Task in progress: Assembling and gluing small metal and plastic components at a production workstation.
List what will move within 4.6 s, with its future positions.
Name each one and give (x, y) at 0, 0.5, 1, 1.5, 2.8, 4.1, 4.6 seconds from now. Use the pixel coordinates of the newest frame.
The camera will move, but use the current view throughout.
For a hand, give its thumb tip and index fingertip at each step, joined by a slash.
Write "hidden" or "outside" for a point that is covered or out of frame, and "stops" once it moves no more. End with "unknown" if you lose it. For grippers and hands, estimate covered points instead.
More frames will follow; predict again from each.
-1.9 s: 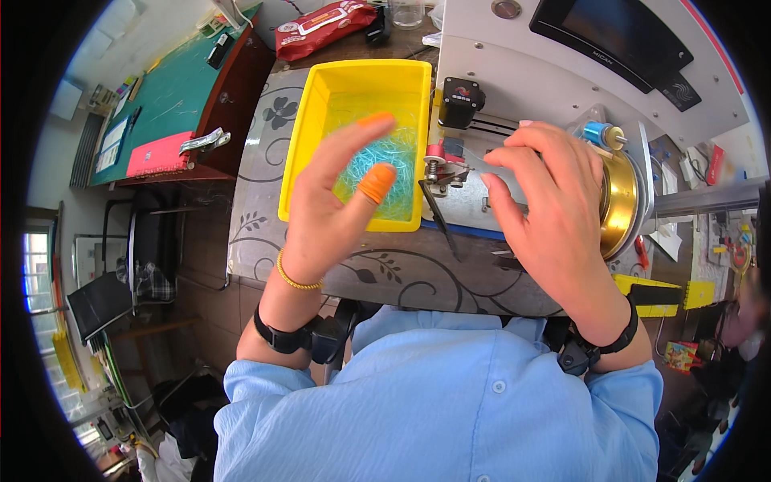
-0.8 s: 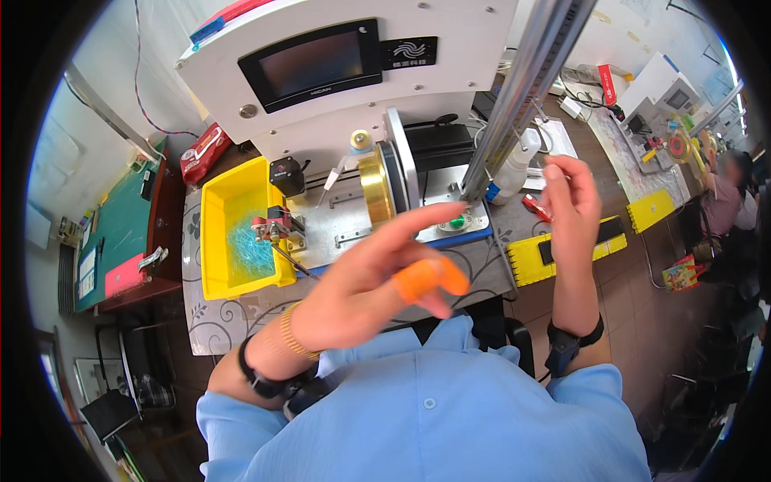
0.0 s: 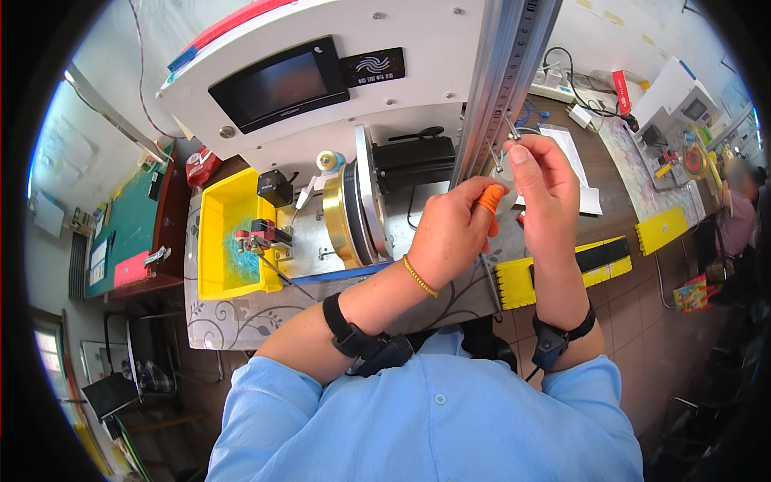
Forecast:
left hand: (495, 197)/(501, 192) (491, 233)/(500, 241) (492, 251)/(499, 264) (484, 279)/(489, 283) (496, 312)/(518, 283) (498, 313)/(537, 277) (502, 310)/(535, 274)
right hand: (516, 153)/(510, 142) (517, 165)/(515, 162) (510, 177)/(503, 173) (506, 163)/(501, 157) (621, 272)/(621, 274) (620, 273)/(622, 274) (581, 385)/(585, 387)

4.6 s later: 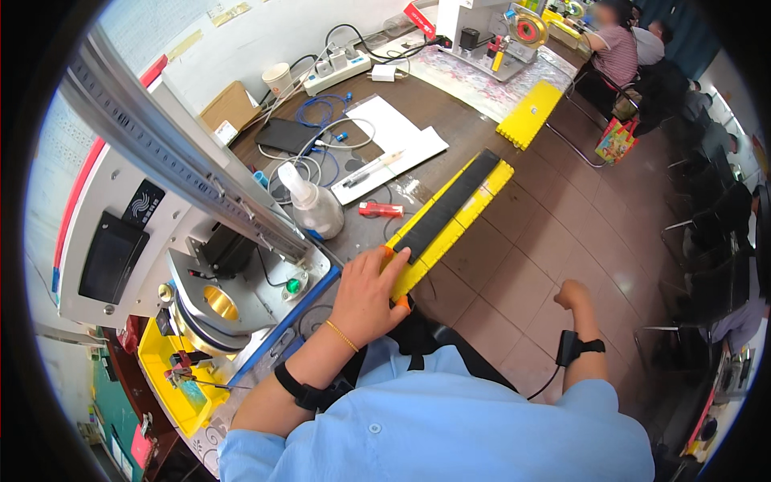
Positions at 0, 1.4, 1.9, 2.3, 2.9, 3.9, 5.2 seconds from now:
left hand: (403, 301)/(407, 252) (366, 337)/(364, 296) (269, 233)/(305, 221) (292, 252)/(314, 249) (322, 297)/(344, 303) (232, 306)/(241, 291) (239, 392)/(234, 384)
right hand: (556, 295)/(562, 293) outside (267, 154)/(274, 154) (268, 161)/(274, 161) (303, 252)/(305, 250) (250, 269)/(242, 268) (190, 357)/(185, 354)

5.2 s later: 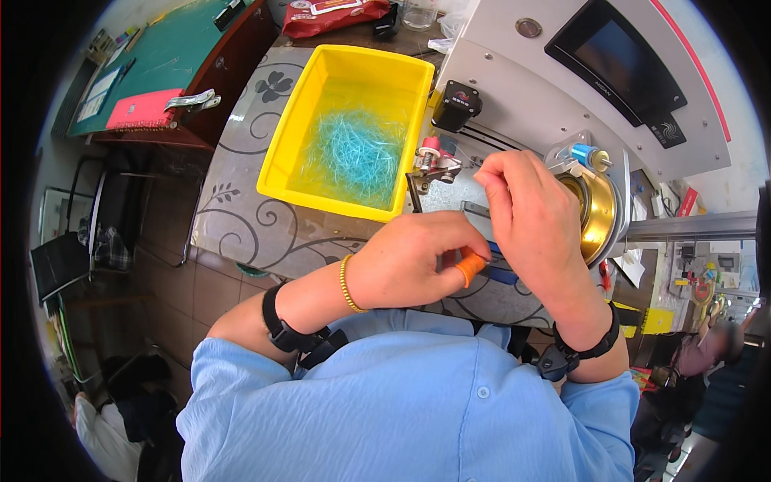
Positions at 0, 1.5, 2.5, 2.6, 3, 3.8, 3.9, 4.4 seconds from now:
slim metal craft knife: (414, 196) (414, 196) (414, 196) (414, 196) (414, 196) (419, 240) (436, 285) (475, 275)
left hand: (470, 264)/(482, 257) (502, 201)/(511, 194) (465, 194)/(490, 197) (462, 196)/(489, 201) (422, 178)/(426, 184) (420, 179)/(419, 183) (429, 180)/(418, 187) (409, 179)/(413, 182)
right hand: (483, 178)/(498, 177) (547, 193)/(552, 189) (508, 215)/(515, 215) (501, 224)/(508, 225) (486, 313)/(486, 291) (426, 290)/(424, 256) (445, 310)/(445, 282) (501, 317)/(505, 301)

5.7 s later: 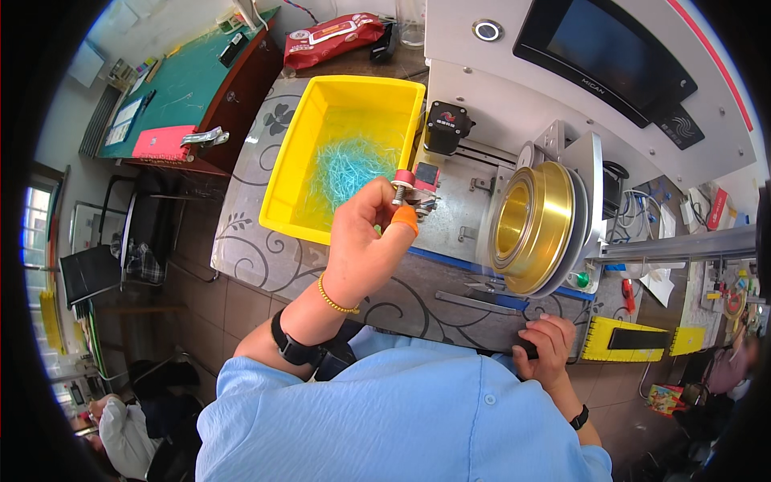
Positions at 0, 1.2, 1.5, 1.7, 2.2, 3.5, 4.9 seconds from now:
translucent white glue bottle with nozzle: hidden (671, 262) (706, 282) (711, 319) (584, 211) (577, 203) (703, 336)
left hand: (399, 219)/(396, 218) (393, 205)/(400, 208) (389, 210)/(399, 207) (404, 218)/(409, 214) (427, 238)/(427, 228) (433, 244)/(433, 232) (405, 232)/(403, 225)
right hand: (515, 346)/(525, 335) (663, 262)/(675, 256) (704, 287)/(703, 281) (716, 332)/(714, 310) (577, 235)/(620, 171) (568, 205)/(597, 161) (710, 340)/(716, 328)

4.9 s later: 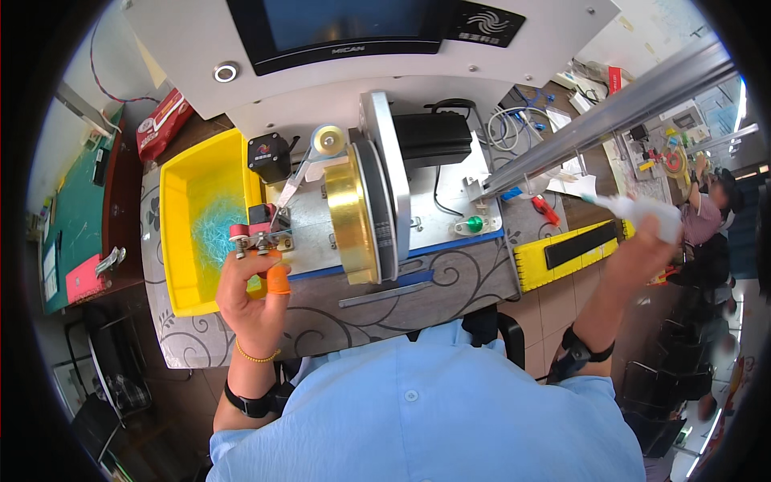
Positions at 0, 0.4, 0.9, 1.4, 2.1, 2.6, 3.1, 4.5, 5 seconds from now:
slim metal craft knife: (385, 293) (385, 293) (380, 289) (484, 326) (340, 293) (329, 292) (332, 295) (308, 330) (308, 330)
left hand: (280, 267)/(272, 263) (281, 259)/(273, 254) (267, 257)/(259, 252) (305, 212)/(302, 208) (285, 191)/(287, 188) (285, 189)/(287, 188) (287, 189)/(287, 188) (286, 263)/(248, 202) (254, 260)/(226, 209)
right hand: (655, 217)/(658, 201) (561, 242)/(581, 216) (408, 297)/(399, 285) (434, 326)/(426, 307) (341, 273)/(320, 262) (334, 274)/(313, 266) (334, 272)/(317, 266) (312, 222)/(300, 220) (344, 237)/(330, 225)

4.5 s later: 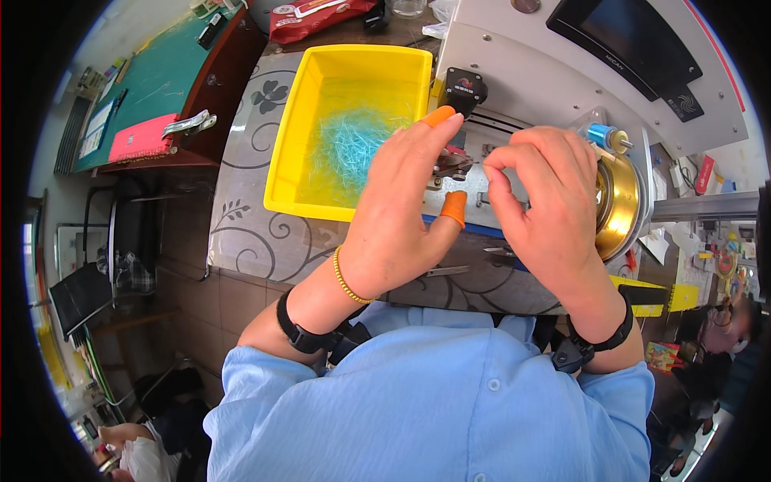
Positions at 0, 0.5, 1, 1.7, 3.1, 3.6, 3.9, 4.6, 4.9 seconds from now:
left hand: (449, 200)/(461, 123) (435, 182)/(448, 116) (649, 285)/(656, 238) (653, 234)/(648, 237) (595, 277)/(587, 287) (598, 341)/(606, 323) (591, 330)/(610, 312) (580, 310)/(606, 294) (581, 312)/(610, 296)
right hand: (504, 174)/(508, 167) (558, 201)/(572, 187) (678, 242)/(673, 236) (699, 228)/(694, 213) (671, 228)/(661, 219) (706, 295)/(701, 288) (678, 448)/(677, 444) (643, 313)/(641, 314) (643, 314)/(642, 316)

